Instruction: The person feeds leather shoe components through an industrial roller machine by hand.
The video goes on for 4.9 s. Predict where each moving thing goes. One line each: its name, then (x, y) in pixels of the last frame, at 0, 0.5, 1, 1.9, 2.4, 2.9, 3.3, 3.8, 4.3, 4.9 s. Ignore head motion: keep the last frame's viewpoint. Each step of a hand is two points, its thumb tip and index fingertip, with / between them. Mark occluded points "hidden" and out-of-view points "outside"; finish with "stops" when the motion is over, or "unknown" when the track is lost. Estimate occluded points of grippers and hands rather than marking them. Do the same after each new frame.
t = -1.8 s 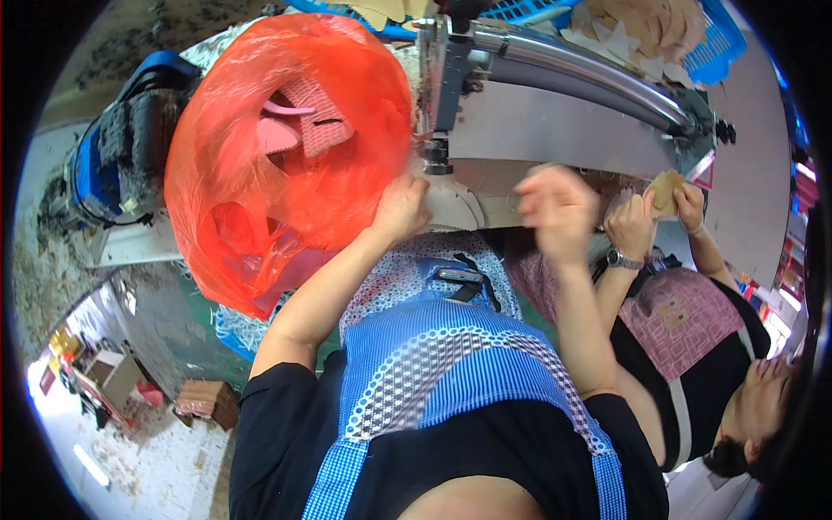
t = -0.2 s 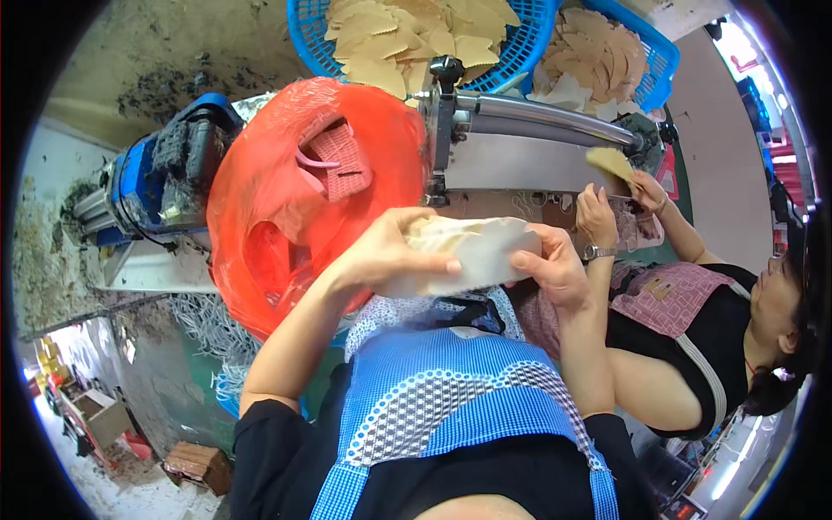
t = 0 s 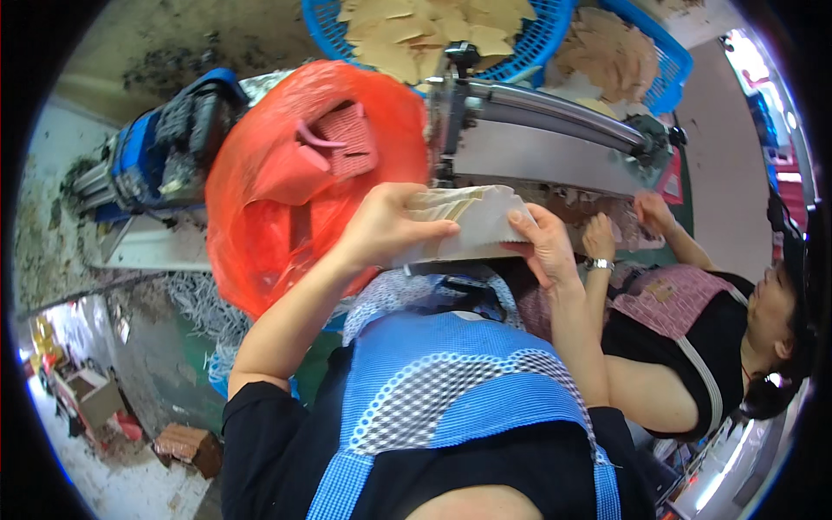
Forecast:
stack of tan and white leather pieces: (465, 222) (435, 243) (432, 262) (442, 210) (475, 212) (460, 241) (462, 222) (458, 203) (454, 214) (455, 216)
tan serrated leather piece: hidden hidden hidden hidden hidden (483, 194) (538, 129) hidden hidden hidden
left hand: (443, 235)/(431, 212) (451, 246)/(447, 228) (458, 252)/(456, 230) (430, 211)/(432, 183) (470, 187)/(465, 195) (467, 218)/(464, 193) (446, 202)/(450, 203) (443, 174)/(446, 177) (451, 189)/(450, 185) (449, 183)/(439, 190)
right hand: (519, 218)/(507, 213) (483, 242)/(495, 214) (460, 263)/(480, 222) (528, 142)/(515, 139) (527, 186)/(531, 179) (524, 191)/(522, 206) (546, 147)/(536, 148) (545, 141)/(534, 142) (550, 143)/(538, 145) (510, 177)/(506, 183)

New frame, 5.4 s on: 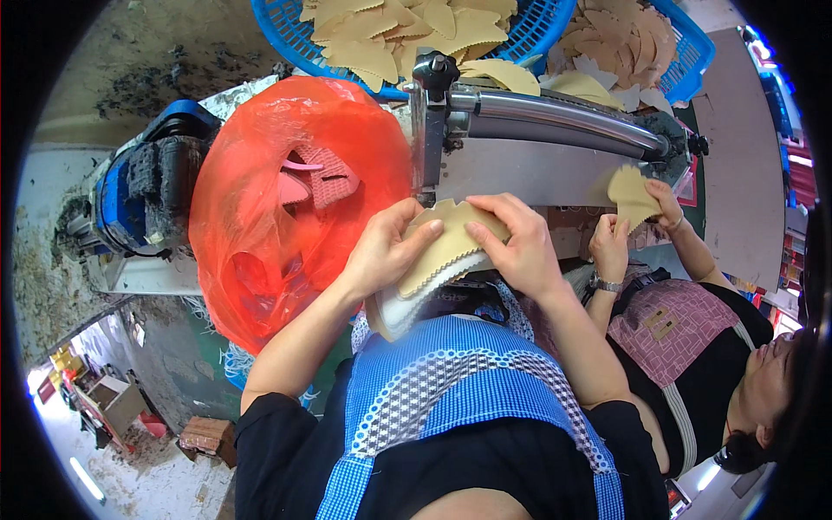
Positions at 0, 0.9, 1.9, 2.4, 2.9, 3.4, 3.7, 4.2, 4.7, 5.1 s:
stack of tan and white leather pieces: (435, 260) (440, 261) (458, 265) (446, 288) (439, 278) (450, 271) (432, 262) (449, 272) (456, 288) (452, 265)
tan serrated leather piece: hidden hidden hidden (467, 233) (527, 191) hidden hidden hidden hidden hidden
tan serrated leather piece: hidden hidden hidden hidden hidden (456, 219) (541, 139) hidden hidden hidden
tan serrated leather piece: hidden hidden hidden hidden hidden hidden hidden (459, 235) (475, 228) (538, 138)
left hand: (439, 225)/(431, 229) (433, 242)/(428, 239) (454, 233)/(443, 246) (445, 245)/(446, 239) (437, 263)/(437, 244) (434, 264)/(425, 246) (420, 235)/(414, 238) (439, 238)/(443, 246) (450, 253)/(450, 250) (434, 255)/(430, 242)
right hand: (482, 219)/(480, 201) (477, 242)/(476, 240) (502, 240)/(501, 247) (499, 241)/(504, 257) (565, 217)/(549, 230) (500, 217)/(494, 223) (529, 168)/(517, 169) (499, 223)/(504, 230) (510, 230)/(512, 255) (550, 156)/(536, 161)

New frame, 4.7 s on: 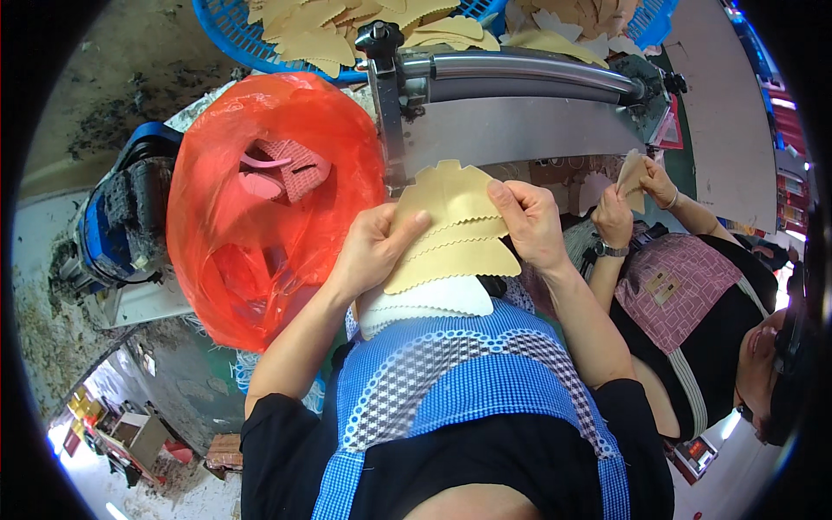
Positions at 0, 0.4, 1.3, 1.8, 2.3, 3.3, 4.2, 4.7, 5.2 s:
stack of tan and white leather pieces: (439, 260) (432, 237) (406, 250) (406, 275) (395, 249) (435, 256) (444, 239) (443, 229) (441, 223)
tan serrated leather piece: (450, 195) (503, 94) hidden hidden hidden hidden hidden hidden hidden
left hand: (426, 224)/(428, 222) (410, 229)/(406, 217) (398, 257)/(391, 206) (382, 302)/(384, 257) (396, 269)/(385, 241) (416, 240)/(418, 238) (418, 235)/(414, 212) (416, 211)/(413, 191) (409, 206)/(406, 197)
right hand: (487, 192)/(495, 217) (519, 110)/(505, 117) (516, 142)/(506, 147) (439, 260)/(434, 246) (418, 280)/(417, 230) (474, 228)/(479, 231) (484, 172)/(477, 170) (490, 162)/(486, 165) (493, 162)/(488, 165)

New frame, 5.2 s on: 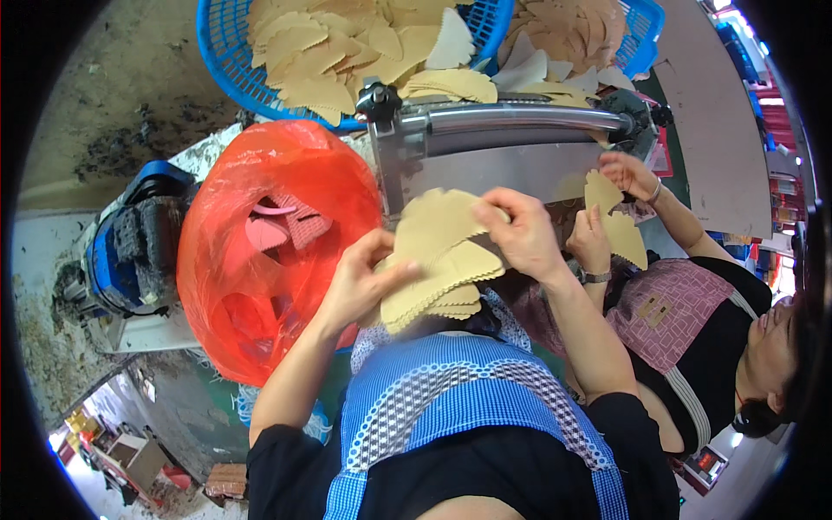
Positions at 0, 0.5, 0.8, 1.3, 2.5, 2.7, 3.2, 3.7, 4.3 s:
stack of tan and white leather pieces: (439, 273) (427, 284) (411, 274) (418, 290) (429, 295) (416, 285) (430, 276) (428, 262) (426, 262)
tan serrated leather piece: (435, 221) (495, 216) (481, 186) (496, 162) hidden hidden hidden hidden hidden
tan serrated leather piece: hidden hidden hidden hidden (434, 237) (498, 172) hidden hidden hidden
left hand: (410, 259)/(407, 249) (399, 261)/(400, 259) (382, 250)/(389, 246) (391, 265)/(397, 261) (413, 278)/(415, 255) (400, 270)/(404, 257) (414, 262)/(414, 248) (406, 248)/(405, 240) (408, 233)/(404, 241)
right hand: (487, 213)/(482, 215) (541, 183)/(526, 199) (525, 177)/(515, 191) (526, 175)/(516, 173) (489, 238)/(481, 242) (522, 186)/(511, 191) (520, 176)/(506, 182) (524, 166)/(510, 169) (466, 209)/(461, 211)

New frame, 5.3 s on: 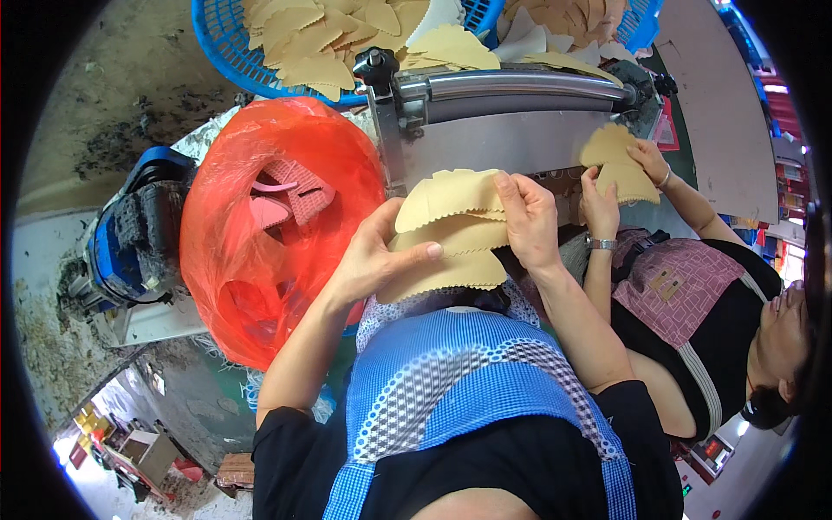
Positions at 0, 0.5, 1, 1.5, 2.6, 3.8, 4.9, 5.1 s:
stack of tan and white leather pieces: (449, 234) (431, 234) (432, 226) (437, 231) (364, 275) (379, 296) (463, 309) (465, 306)
bunch of tan leather pieces: (449, 49) (449, 49) (449, 49) (449, 49) (450, 44) (277, 6) hidden hidden
left hand: (441, 243)/(431, 210) (409, 235)/(408, 211) (414, 215)/(412, 201) (424, 212)/(419, 201) (347, 271)/(337, 259) (359, 299)/(349, 293) (448, 282)/(446, 271) (466, 290)/(464, 275)
right hand: (498, 176)/(498, 207) (506, 192)/(499, 214) (471, 191)/(467, 195) (467, 201)/(466, 198) (467, 21)/(462, 17) outside (494, 298)/(493, 288) (487, 307)/(485, 301)

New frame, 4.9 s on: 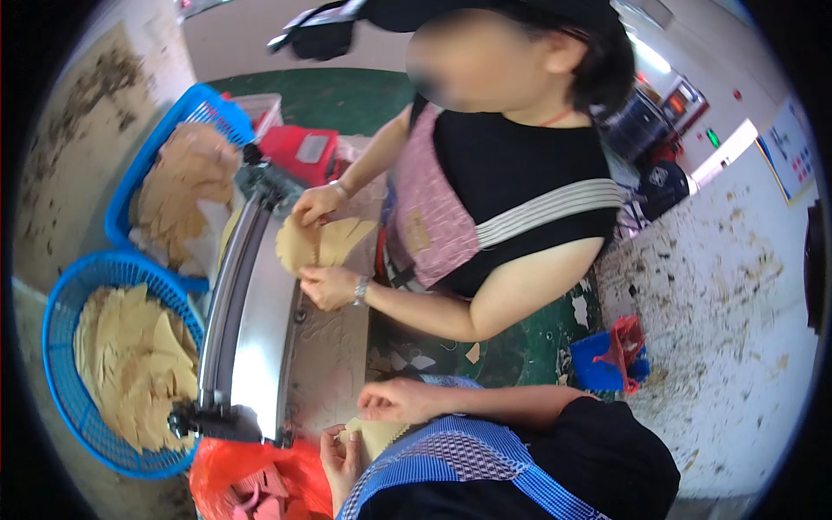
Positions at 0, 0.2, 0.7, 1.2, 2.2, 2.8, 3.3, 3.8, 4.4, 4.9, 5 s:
stack of tan and white leather pieces: (374, 435) (376, 430) (365, 446) (343, 442) (305, 452) (277, 441) (277, 433) (289, 435) (300, 445) (289, 445) (282, 434)
tan serrated leather piece: hidden hidden hidden hidden hidden hidden hidden (269, 425) (262, 361) hidden hidden
tan serrated leather piece: hidden hidden hidden hidden hidden hidden hidden hidden hidden (254, 356) (236, 343)
left hand: (352, 434)/(344, 430) (362, 424)/(353, 419) (362, 446)/(353, 435) (333, 454)/(330, 449) (286, 462)/(285, 455) (265, 449)/(268, 443) (267, 444)/(267, 443) (268, 434)/(273, 430) (290, 454)/(289, 443) (279, 452)/(275, 445) (276, 447)/(277, 446)
right hand: (362, 418)/(366, 406) (379, 417)/(381, 410) (355, 419)/(356, 439) (346, 438)/(340, 435) (256, 338)/(257, 342) (242, 359)/(249, 362) (248, 379)/(253, 381) (263, 409)/(276, 400) (279, 348)/(288, 355) (261, 348)/(265, 354) (245, 336)/(248, 345)

